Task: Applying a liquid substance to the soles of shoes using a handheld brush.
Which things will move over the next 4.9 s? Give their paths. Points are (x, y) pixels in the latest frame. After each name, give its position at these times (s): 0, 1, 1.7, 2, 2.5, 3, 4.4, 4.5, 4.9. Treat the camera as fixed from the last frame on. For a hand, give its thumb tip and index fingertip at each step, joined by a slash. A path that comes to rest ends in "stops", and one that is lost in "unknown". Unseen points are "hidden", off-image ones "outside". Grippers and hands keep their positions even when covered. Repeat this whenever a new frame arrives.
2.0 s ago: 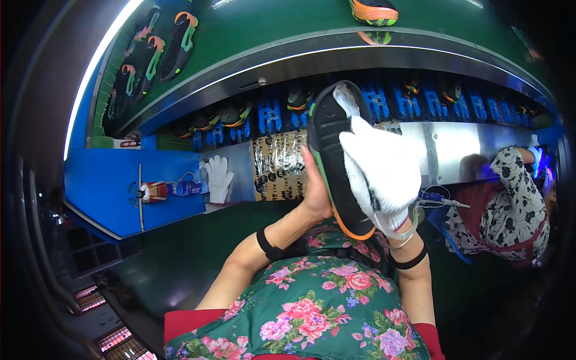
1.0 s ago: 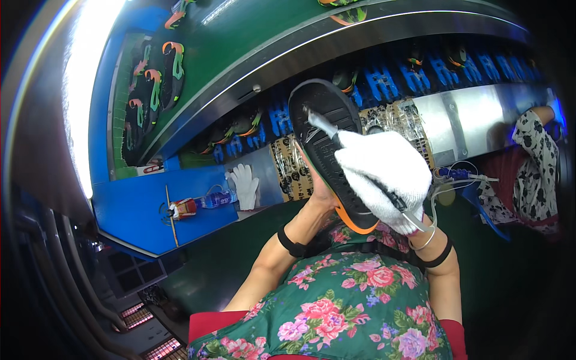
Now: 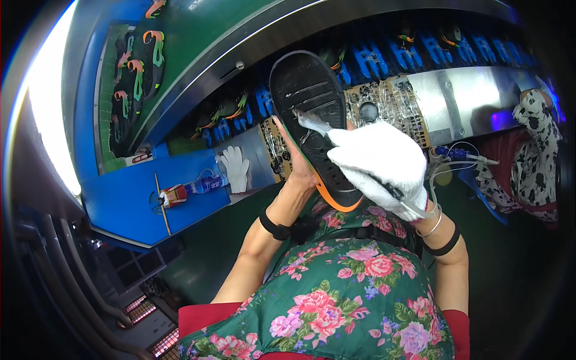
black shoe sole with orange and green trim: (315, 130) (292, 115) (281, 110) (278, 105) (279, 95) (289, 93) (329, 102) (334, 101) (355, 120)
glue brush with black handle and feed tube: (328, 131) (332, 161) (333, 165) (335, 164) (339, 164) (336, 173) (354, 167) (349, 173) (340, 186)
left hand: (270, 124)/(337, 113) (237, 126)/(319, 109) (245, 118)/(309, 103) (267, 112)/(307, 99) (267, 110)/(306, 92) (239, 110)/(316, 87) (247, 89)/(348, 85) (261, 80)/(358, 87) (318, 78)/(370, 98)
right hand: (346, 178)/(330, 159) (350, 192)/(339, 179) (353, 189)/(347, 178) (353, 188)/(347, 179) (354, 191)/(345, 179) (349, 204)/(341, 192) (363, 198)/(357, 192) (357, 202)/(349, 194) (356, 211)/(343, 206)

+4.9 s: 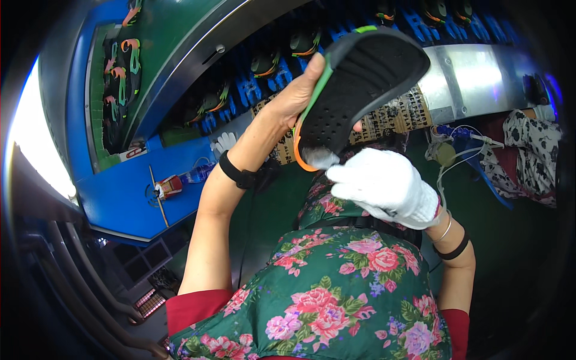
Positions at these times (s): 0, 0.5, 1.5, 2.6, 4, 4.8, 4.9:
black shoe sole with orange and green trim: (349, 94) (343, 100) (345, 89) (314, 77) (319, 63) (350, 63) (350, 66)
glue brush with black handle and feed tube: (335, 166) (357, 141) (367, 78) (343, 94) (331, 152) (324, 176) (341, 140)
left hand: (305, 51)/(365, 71) (315, 62)/(364, 85) (308, 84)/(375, 73) (282, 80)/(357, 60) (279, 62)/(350, 57) (299, 60)/(354, 66) (305, 61)/(357, 66)
right hand: (354, 194)/(339, 189) (381, 153)/(377, 141) (389, 130)/(376, 104) (361, 139)/(351, 124) (355, 185)/(337, 179) (354, 190)/(344, 181) (365, 164)/(358, 154)

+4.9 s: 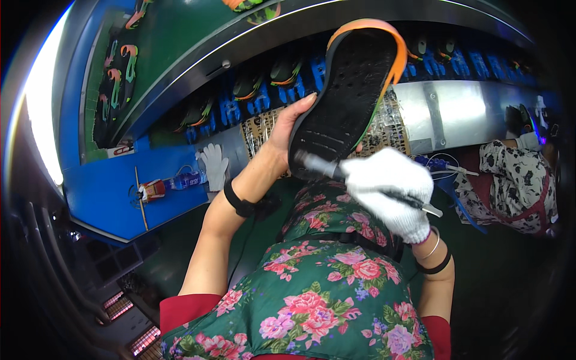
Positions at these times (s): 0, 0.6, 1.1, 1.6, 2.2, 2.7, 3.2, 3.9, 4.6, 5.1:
black shoe sole with orange and green trim: (347, 101) (310, 106) (236, 113) (167, 83) hidden hidden hidden hidden hidden hidden
black shoe sole with orange and green trim: hidden hidden hidden hidden hidden hidden hidden (235, 59) (311, 137) (329, 134)
glue brush with black handle and feed tube: (335, 170) (338, 186) (392, 154) (364, 145) (349, 149) (354, 148) (362, 154) (380, 142) (320, 147) (332, 87)
left hand: (308, 91)/(352, 100) (279, 101)/(333, 100) (200, 131)/(254, 97) (129, 85)/(174, 40) (164, 50)/(134, 54) outside outside (216, 71)/(200, 50) (283, 138)/(321, 130) (285, 133)/(338, 115)
right hand: (353, 192)/(349, 183) (362, 201)/(358, 190) (407, 160)/(406, 149) (381, 149)/(379, 138) (367, 152)/(364, 141) (368, 154)/(367, 143) (375, 159)/(373, 149) (393, 147)/(389, 133) (341, 161)/(338, 143) (343, 134)/(330, 118)

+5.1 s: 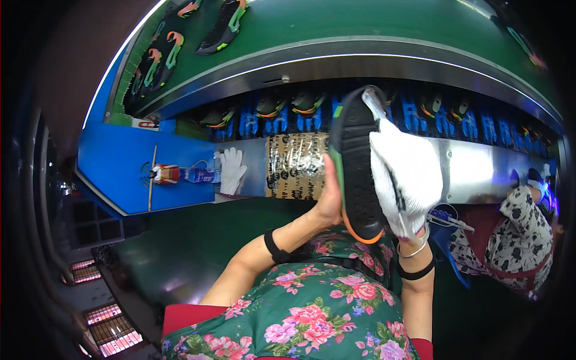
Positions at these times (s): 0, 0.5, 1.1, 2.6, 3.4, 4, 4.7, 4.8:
black shoe sole with orange and green trim: (358, 164) (360, 149) (353, 143) (340, 121) (340, 116) (345, 107) (354, 107) (359, 107)
glue brush with black handle and feed tube: (381, 117) (357, 143) (362, 145) (363, 174) (368, 188) (371, 192) (371, 190) (364, 191)
left hand: (321, 153)/(369, 150) (320, 142)/(373, 145) (324, 147)/(366, 153) (295, 115)/(365, 136) (323, 139)/(367, 134) (338, 133)/(371, 130) (332, 130)/(378, 124) (333, 131)/(382, 126)
right hand: (379, 160)/(375, 142) (383, 171)/(384, 160) (364, 186)/(360, 166) (369, 204)/(370, 192) (373, 215)/(377, 207) (376, 218)/(379, 211) (372, 224)/(371, 208) (368, 228)/(367, 211)

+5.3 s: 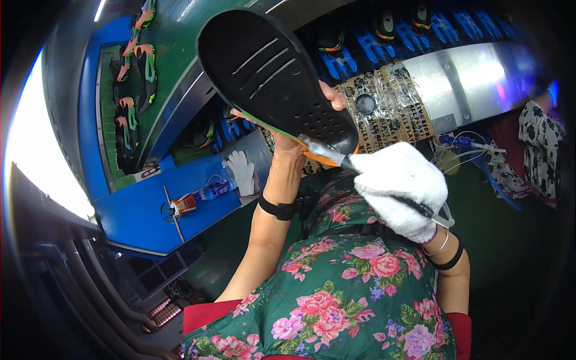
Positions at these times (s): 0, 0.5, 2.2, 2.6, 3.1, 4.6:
black shoe sole with orange and green trim: (279, 90) (278, 94) (355, 99) (349, 113) (357, 118) (337, 99)
glue brush with black handle and feed tube: (344, 160) (339, 178) (339, 166) (331, 175) (375, 121) (353, 91)
left hand: (276, 121)/(327, 93) (279, 128)/(328, 102) (298, 67)/(363, 95) (317, 74)/(360, 100) (344, 116)/(364, 112) (308, 101)/(367, 87)
right hand: (364, 190)/(360, 183) (358, 209)/(343, 206) (359, 197)/(342, 189) (354, 193)/(341, 189) (385, 136)/(379, 124) (369, 141)/(357, 123)

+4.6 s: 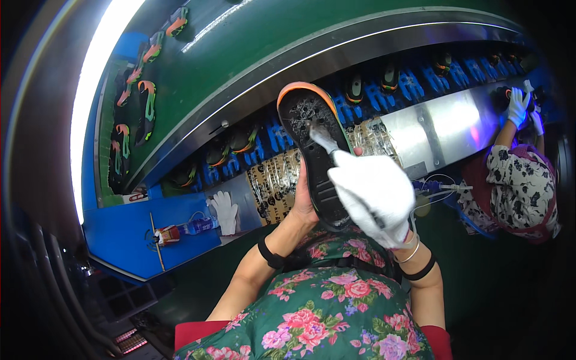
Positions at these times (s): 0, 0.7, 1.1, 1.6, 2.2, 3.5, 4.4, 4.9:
black shoe sole with orange and green trim: (320, 153) (297, 141) (286, 142) (291, 136) (317, 142) (311, 154) (213, 154) hidden
glue brush with black handle and feed tube: (334, 150) (323, 177) (311, 204) (321, 195) (308, 236) (312, 231) (367, 186) (347, 182)
left hand: (296, 154)/(345, 143) (272, 144)/(334, 127) (264, 141)/(309, 119) (260, 140)/(321, 125) (280, 145)/(333, 139) (285, 147)/(326, 146) (175, 187)/(227, 144) (152, 135)/(170, 122)
right hand: (344, 188)/(335, 175) (336, 210)/(324, 198) (328, 224)/(319, 217) (333, 224)/(325, 217) (330, 247)/(314, 242) (332, 239)/(323, 231) (381, 187)/(379, 178) (361, 183)/(356, 173)

